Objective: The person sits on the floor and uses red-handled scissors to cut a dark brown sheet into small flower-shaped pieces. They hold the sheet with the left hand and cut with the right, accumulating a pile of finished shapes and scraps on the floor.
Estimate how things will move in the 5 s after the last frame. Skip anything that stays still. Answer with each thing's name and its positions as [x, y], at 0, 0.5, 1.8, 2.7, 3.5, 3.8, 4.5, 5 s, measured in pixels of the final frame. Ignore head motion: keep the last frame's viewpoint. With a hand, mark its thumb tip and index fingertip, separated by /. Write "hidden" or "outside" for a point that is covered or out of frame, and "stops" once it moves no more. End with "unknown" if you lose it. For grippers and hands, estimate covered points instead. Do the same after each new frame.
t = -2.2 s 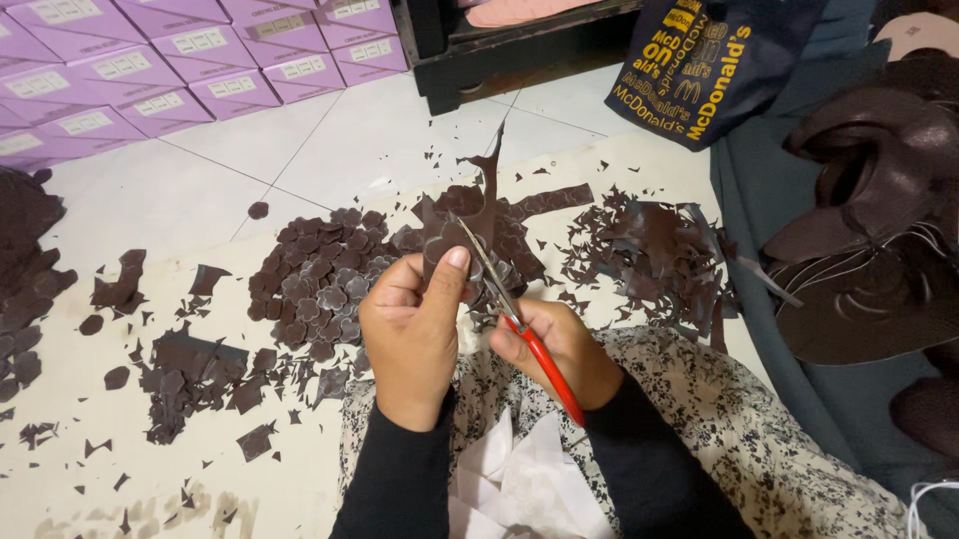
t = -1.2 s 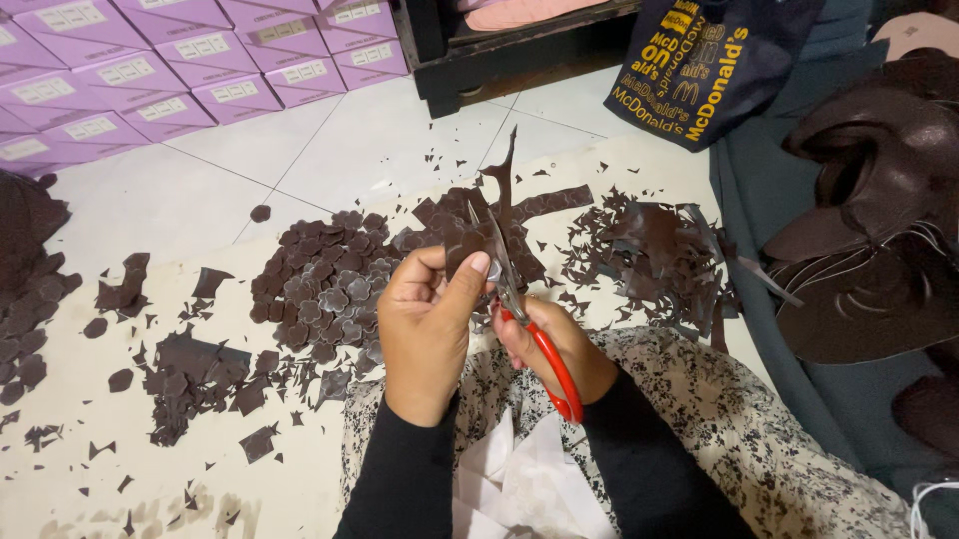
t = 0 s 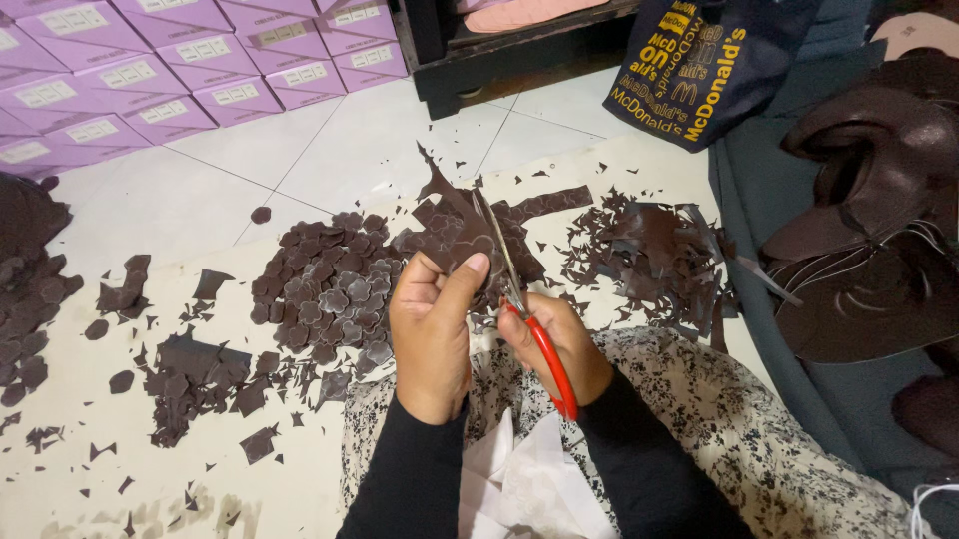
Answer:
dark brown sheet piece with flower outline: [466, 244] [451, 243] [443, 252] [431, 246] [440, 256] stops
left hand: [475, 262]/[473, 253] [453, 257]/[453, 258] [450, 263]/[449, 266] [442, 253]/[425, 231] [454, 264]/[436, 245] [453, 264]/[433, 248] [458, 267]/[452, 268] [454, 265]/[445, 273]
right hand: [506, 314]/[504, 337] [494, 323]/[503, 347] [492, 329]/[501, 349] [491, 326]/[508, 350] [496, 326]/[502, 348] [497, 325]/[496, 350] [497, 318]/[492, 337] [492, 321]/[476, 330]

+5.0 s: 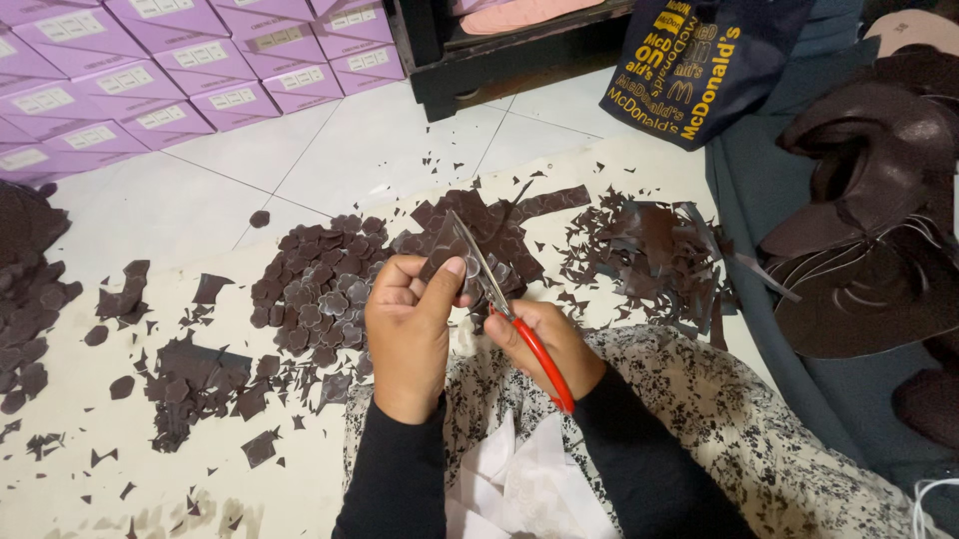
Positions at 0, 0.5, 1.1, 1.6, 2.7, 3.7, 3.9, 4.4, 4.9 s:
left hand: [454, 266]/[445, 274] [444, 262]/[446, 254] [446, 264]/[450, 259] [456, 274]/[461, 265] stops
right hand: [493, 321]/[477, 331] [487, 321]/[501, 349] [490, 322]/[495, 347] [489, 325]/[467, 321] [491, 323]/[490, 342] [492, 327]/[502, 351] [491, 326]/[500, 349] [494, 328]/[489, 347] [492, 330]/[503, 351]

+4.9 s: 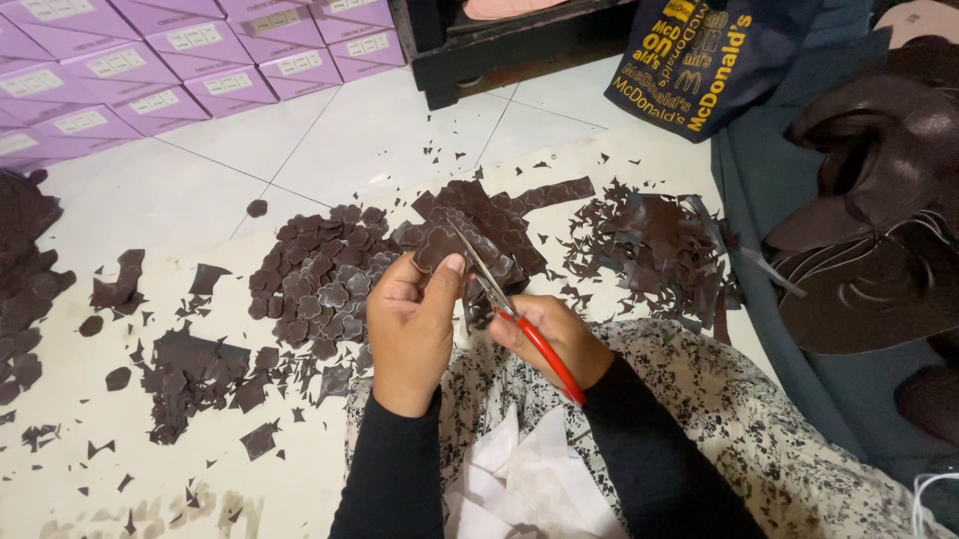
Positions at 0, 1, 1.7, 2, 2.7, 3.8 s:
left hand: [453, 263]/[461, 256] [461, 266]/[456, 263] [447, 263]/[445, 263] [443, 261]/[441, 262] [442, 256]/[439, 245] [452, 257]/[454, 251]
right hand: [496, 323]/[506, 345] [498, 317]/[500, 336] [495, 315]/[512, 345] [492, 315]/[504, 344] [505, 301]/[510, 331] [489, 327]/[486, 338]

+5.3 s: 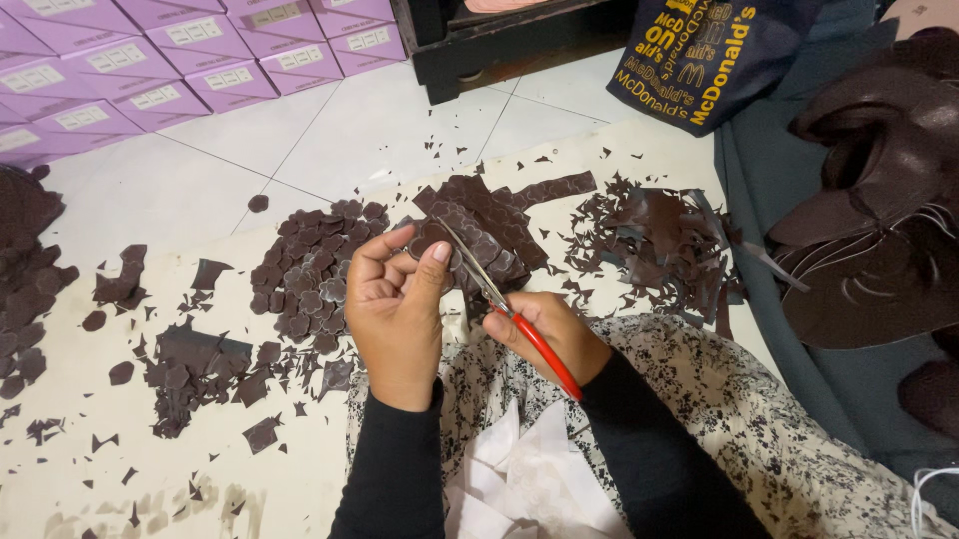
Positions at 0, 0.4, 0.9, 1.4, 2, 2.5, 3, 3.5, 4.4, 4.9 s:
dark brown sheet piece with flower outline: [429, 241] [448, 247] [461, 246] [459, 247] [434, 248] [444, 248] [437, 249] [432, 250] [429, 248] [437, 242]
left hand: [440, 252]/[413, 233] [457, 257]/[451, 247] [468, 256]/[469, 254] [467, 255]/[466, 251] [435, 248]/[439, 251] [452, 252]/[442, 244] [444, 251]/[419, 241] [440, 257]/[411, 222] [440, 257]/[406, 230] [445, 252]/[453, 251]
right hand: [488, 318]/[501, 344] [492, 317]/[501, 337] [503, 301]/[497, 323] [493, 302]/[498, 325] [482, 312]/[495, 336] [491, 307]/[496, 335] [495, 304]/[508, 335] [484, 317]/[486, 339] [480, 315]/[490, 341] [485, 307]/[480, 325]

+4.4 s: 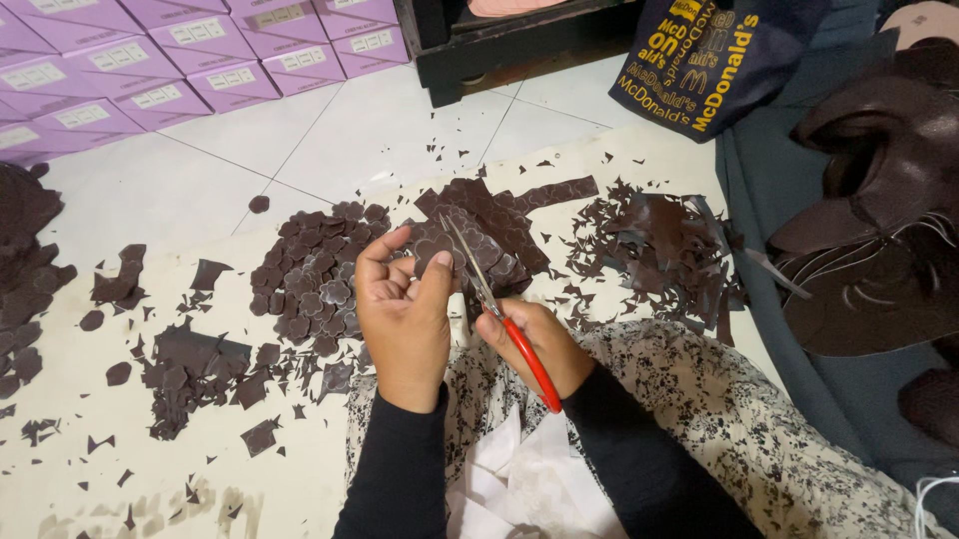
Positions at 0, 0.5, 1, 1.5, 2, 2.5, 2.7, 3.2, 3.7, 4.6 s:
red-handled scissors: [502, 317] [507, 313] [509, 313] [507, 317] [504, 320] [501, 317] [501, 317] [500, 318] [508, 315] [623, 284]
left hand: [442, 260]/[408, 233] [447, 256]/[456, 255] [446, 262]/[451, 263] [442, 262]/[447, 263] [444, 263]/[449, 266] [444, 259]/[459, 263] [440, 257]/[452, 263] [438, 258]/[444, 260] [444, 257]/[445, 259] [466, 297]/[467, 293]
right hand: [482, 319]/[491, 345] [487, 311]/[481, 329] [487, 318]/[491, 342] [486, 322]/[478, 343] [484, 328]/[483, 349] [478, 320]/[493, 348] [477, 320]/[498, 347] [477, 325]/[486, 347] [487, 319]/[489, 347] [596, 276]/[606, 313]

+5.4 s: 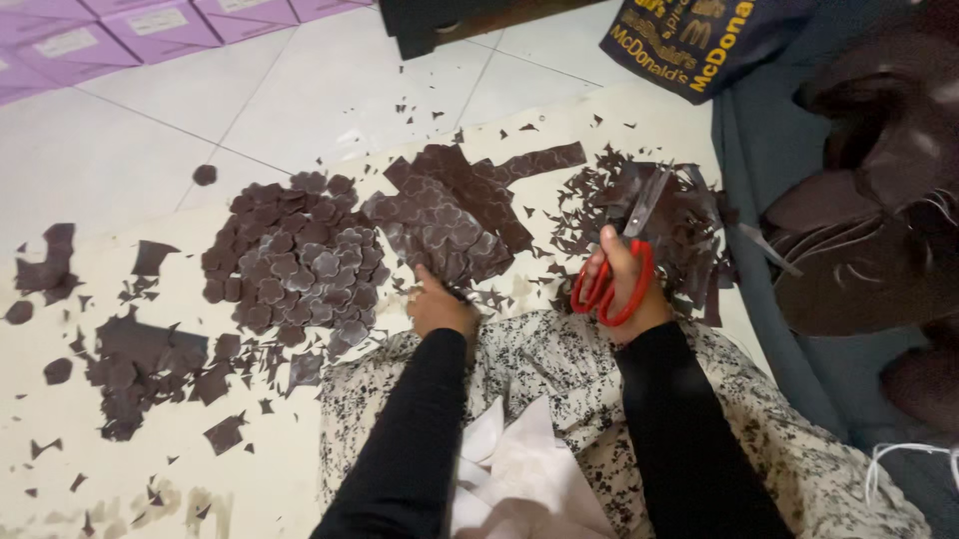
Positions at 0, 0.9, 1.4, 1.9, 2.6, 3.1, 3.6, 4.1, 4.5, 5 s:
red-handled scissors: [623, 250] [517, 265] [509, 275] [593, 256] [689, 231] [578, 248] [572, 258] [593, 250] [601, 246] [602, 247]
bunch of small brown scraps: [479, 296] [492, 291] [492, 295] [577, 268] [634, 256] hidden hidden hidden hidden hidden
left hand: [479, 303]/[410, 258] [492, 287]/[494, 284] [493, 291]/[493, 286] [532, 336]/[521, 301] [551, 378]/[569, 323] [556, 363]/[573, 332] [546, 339]/[550, 323] [505, 310]/[444, 281] [538, 292]/[524, 254] [450, 288]/[394, 277]
right hand: [610, 225]/[601, 261] [490, 278]/[517, 277] [482, 301]/[497, 288] [581, 250]/[582, 245] [641, 229]/[659, 247] [544, 258]/[559, 261] [540, 249]/[558, 257] [556, 248]/[563, 261] [562, 243]/[569, 256] [566, 247]/[571, 262]

